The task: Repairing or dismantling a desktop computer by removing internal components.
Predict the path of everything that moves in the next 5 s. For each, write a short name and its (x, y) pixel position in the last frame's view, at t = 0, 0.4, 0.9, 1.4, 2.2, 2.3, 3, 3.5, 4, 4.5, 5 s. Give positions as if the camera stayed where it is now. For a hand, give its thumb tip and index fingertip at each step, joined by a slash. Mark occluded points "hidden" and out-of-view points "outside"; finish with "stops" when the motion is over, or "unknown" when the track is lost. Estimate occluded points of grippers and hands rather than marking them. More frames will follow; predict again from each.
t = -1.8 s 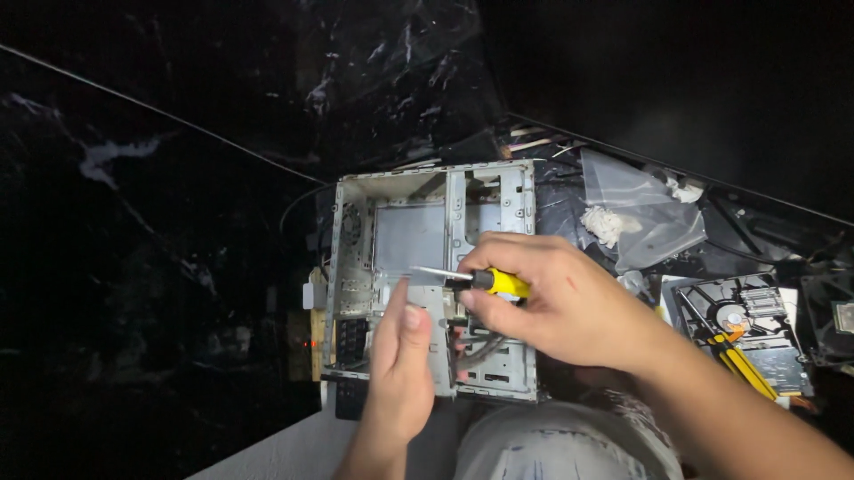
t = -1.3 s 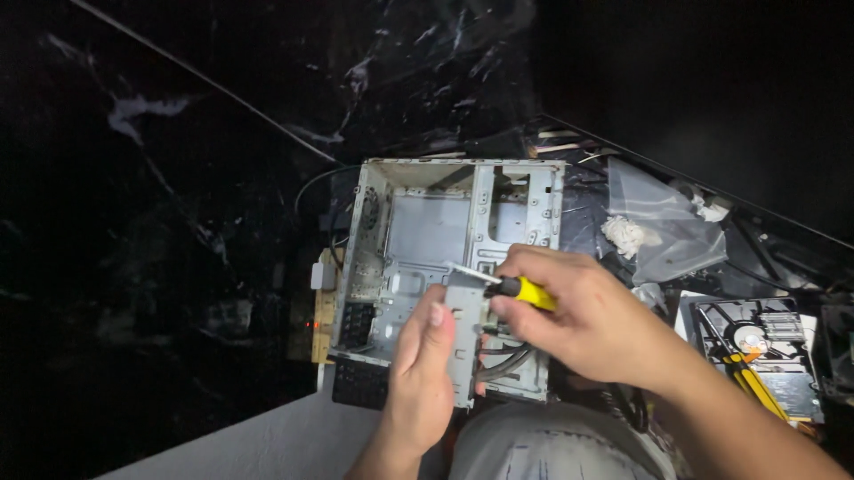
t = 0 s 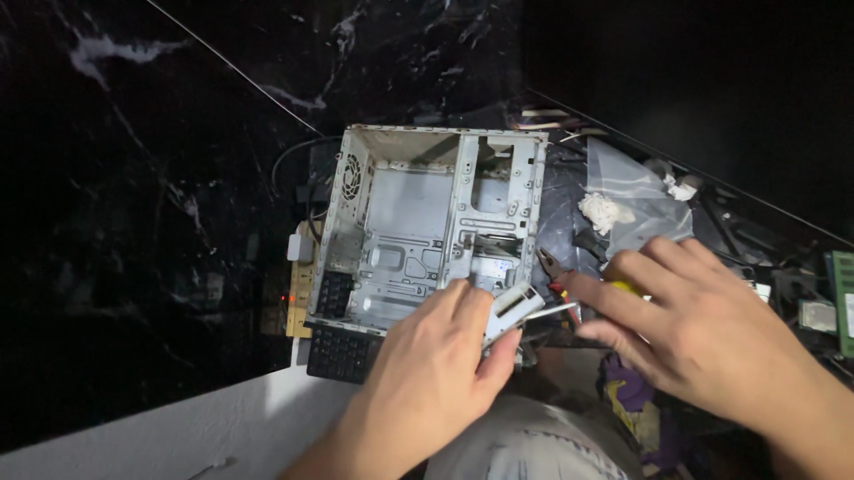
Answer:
yellow-handled screwdriver with black collar: (594, 300) (578, 321) (584, 337) (637, 321) (526, 251) (534, 270) (534, 255) (535, 240) (542, 253) (554, 257) (567, 260)
metal front-panel bracket with cables: (504, 315) (508, 330) (513, 344) (544, 346) (435, 320) (437, 320) (450, 318) (461, 304) (488, 277) (497, 284) (498, 295)
small black card reader module: hidden hidden hidden hidden (461, 299) (462, 297) (474, 286) (492, 262) (510, 251) (519, 257) (525, 257)
left hand: (512, 337)/(484, 315) (511, 359)/(479, 337) (517, 375)/(486, 350) (539, 373)/(514, 337) (415, 289)/(453, 298) (414, 288)/(455, 295) (432, 277)/(474, 300) (446, 262)/(491, 280) (455, 253)/(502, 282) (466, 260)/(507, 286) (477, 261)/(515, 284)
right hand: (591, 334)/(566, 273) (612, 353)/(575, 303) (615, 359)/(581, 317) (639, 332)/(631, 295) (531, 270)/(513, 233) (529, 295)/(512, 249) (511, 298)/(496, 238) (515, 283)/(512, 219) (526, 278)/(543, 220) (536, 269)/(559, 222) (544, 284)/(546, 234)

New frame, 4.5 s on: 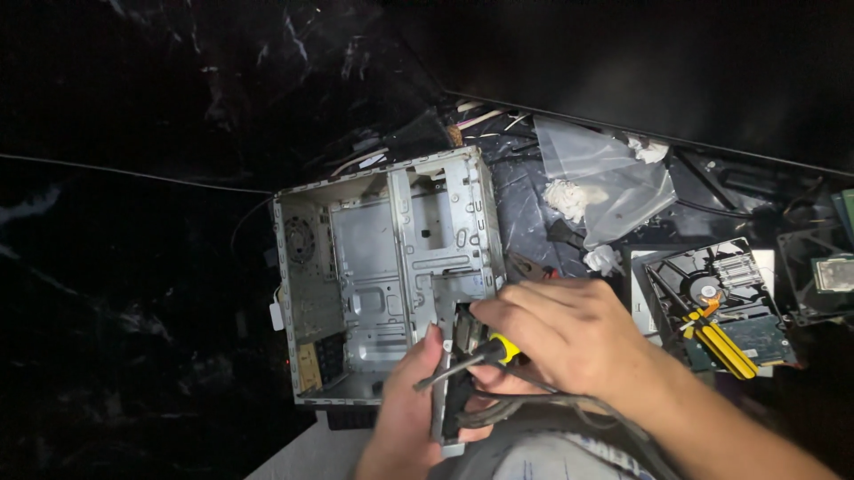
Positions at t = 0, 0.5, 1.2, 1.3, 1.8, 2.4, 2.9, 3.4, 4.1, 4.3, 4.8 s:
yellow-handled screwdriver with black collar: (487, 353) (516, 328) (529, 322) (528, 317) (510, 324) (461, 329) (468, 325) (456, 347) stops
metal front-panel bracket with cables: (448, 373) (457, 377) (472, 405) (475, 406) (447, 402) (355, 353) (365, 348) (349, 353) (354, 355) (355, 343) (356, 339)
small black card reader module: (467, 331) (478, 322) (481, 345) (482, 346) (476, 345) (419, 330) (432, 331) (414, 344) (417, 346) (413, 337) (414, 338)
left hand: (423, 329)/(474, 347) (434, 330)/(481, 345) (449, 346)/(491, 374) (450, 350)/(497, 376) (424, 374)/(440, 351) (400, 360)/(336, 319) (412, 357)/(367, 315) (396, 366)/(351, 325) (409, 383)/(382, 322) (415, 357)/(373, 310) (409, 350)/(385, 309)
right hand: (472, 370)/(483, 310) (497, 363)/(486, 304) (513, 358)/(495, 324) (510, 354)/(499, 318) (500, 362)/(467, 317) (439, 348)/(425, 304) (444, 347)/(429, 302) (436, 352)/(423, 316) (431, 345)/(425, 314) (428, 346)/(426, 310) (433, 353)/(427, 315)

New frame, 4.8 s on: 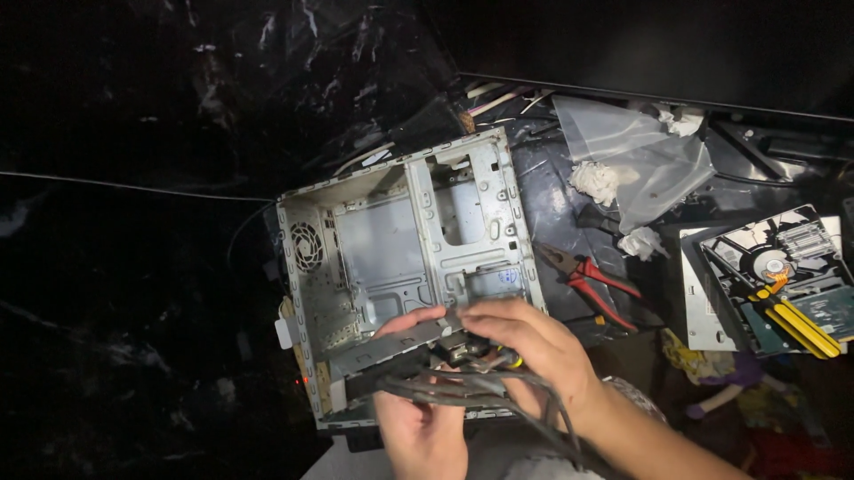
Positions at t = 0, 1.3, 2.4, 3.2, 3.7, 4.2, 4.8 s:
yellow-handled screwdriver with black collar: (507, 357) outside (529, 413) (530, 433) (671, 364) (630, 425) (667, 420)
metal front-panel bracket with cables: (395, 356) (431, 401) (461, 411) (464, 442) (382, 389) (436, 386) (483, 393)
small black card reader module: (462, 348) (479, 399) (489, 407) (490, 413) (575, 312) (558, 321) (595, 296)
left hand: (457, 362)/(424, 318) (455, 407)/(485, 339) (463, 380)/(460, 366) (463, 386)/(466, 402) (346, 324)/(370, 335) (472, 378)/(436, 358) (519, 392)/(476, 379)
right hand: (485, 363)/(476, 321) (503, 397)/(490, 396) (488, 417)/(515, 402) (490, 433)/(528, 421) (596, 331)/(600, 327) (575, 343)/(573, 334) (614, 312)/(617, 311)

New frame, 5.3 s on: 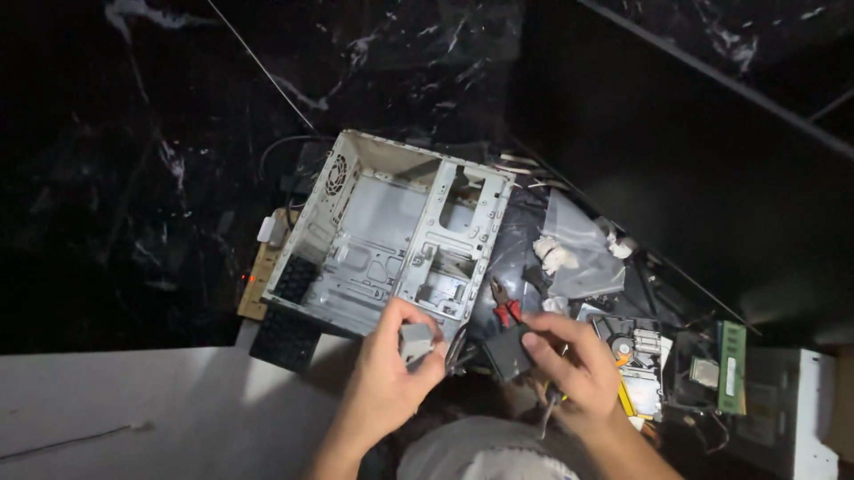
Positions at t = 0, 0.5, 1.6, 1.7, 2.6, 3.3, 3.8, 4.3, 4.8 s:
yellow-handled screwdriver with black collar: (555, 393) (657, 293) (584, 295) (580, 297) (571, 304) (522, 264) stops
metal front-panel bracket with cables: (418, 343) (426, 241) (417, 241) stops
small black card reader module: (511, 351) (629, 273) (538, 273) (532, 274) (472, 279) (476, 268) (494, 277) (501, 269) (364, 317)
crumpled white tissue: (552, 255) (552, 255) (552, 255) (552, 255) (552, 255) (569, 244) (506, 316) (555, 228) (555, 228)
left hand: (442, 347)/(424, 326) (444, 240)/(428, 208) (442, 292)/(443, 280) (439, 293)/(441, 282) (464, 288)/(478, 268) (470, 281)/(484, 258) (494, 291)/(511, 260) (498, 282)/(502, 255) (361, 313)/(378, 275)
right hand: (530, 345)/(530, 335) (614, 283)/(624, 280) (537, 291)/(548, 277) (531, 291)/(544, 274) (559, 298)/(576, 272) (565, 249)/(568, 235) (520, 307)/(519, 279) (586, 270)/(583, 248) (547, 308)/(533, 279)

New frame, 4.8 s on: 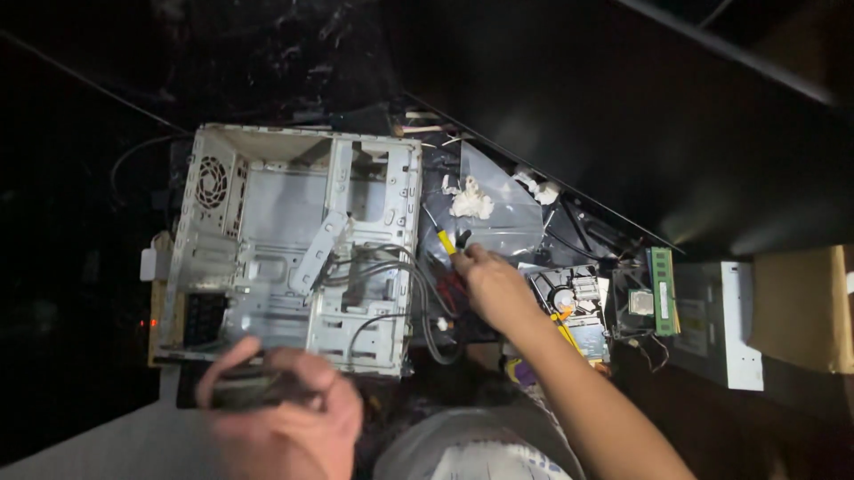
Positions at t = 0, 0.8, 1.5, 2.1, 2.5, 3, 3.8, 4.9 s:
small black card reader module: (260, 391) (331, 464) (376, 461) (424, 457) (490, 449) (507, 444) (485, 434) (491, 445)
small black cleaning brush: hidden hidden hidden (503, 235) outside (539, 464) (510, 444) outside
left hand: (254, 388)/(266, 332) (318, 471)/(334, 446) (375, 469)/(364, 442) (417, 465)/(412, 440) (479, 447)/(492, 434) (506, 449)/(518, 437) (495, 434)/(487, 425) (491, 447)/(483, 443)
right hand: (479, 280)/(458, 255) (453, 404)/(448, 375) (458, 240)/(460, 227) (505, 238)/(511, 228) outside/(547, 470) (548, 474)/(552, 462) (518, 463)/(529, 452) outside

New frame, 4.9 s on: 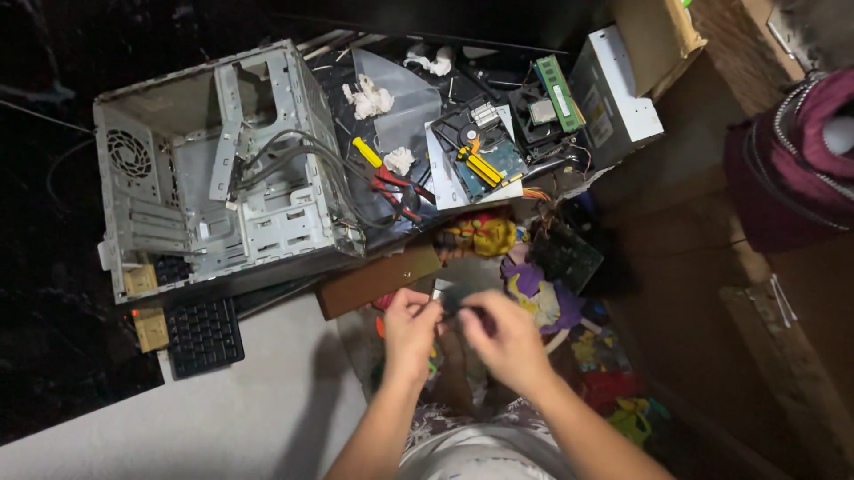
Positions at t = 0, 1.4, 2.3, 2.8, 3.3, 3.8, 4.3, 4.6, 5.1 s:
small black card reader module: (438, 299) (445, 354) (446, 329) (457, 323) (467, 324) (475, 325) (461, 317) (453, 310) (440, 300)
small black cleaning brush: (467, 304) (477, 341) (467, 330) (493, 285) (486, 306) (510, 320) (483, 313) (467, 290) (483, 239)
left hand: (437, 300)/(430, 300) (455, 367)/(450, 327) (447, 335)/(439, 307) (467, 354)/(453, 296) (481, 352)/(459, 303) (498, 357)/(458, 292) (480, 351)/(439, 280) (421, 305)/(397, 255) (422, 301)/(447, 272)
right hand: (474, 307)/(478, 295) (473, 341)/(472, 316) (455, 329)/(455, 306) (490, 322)/(489, 298) (495, 339)/(487, 325) (498, 337)/(494, 329) (479, 333)/(482, 314) (480, 309)/(481, 290) (505, 259)/(493, 249)

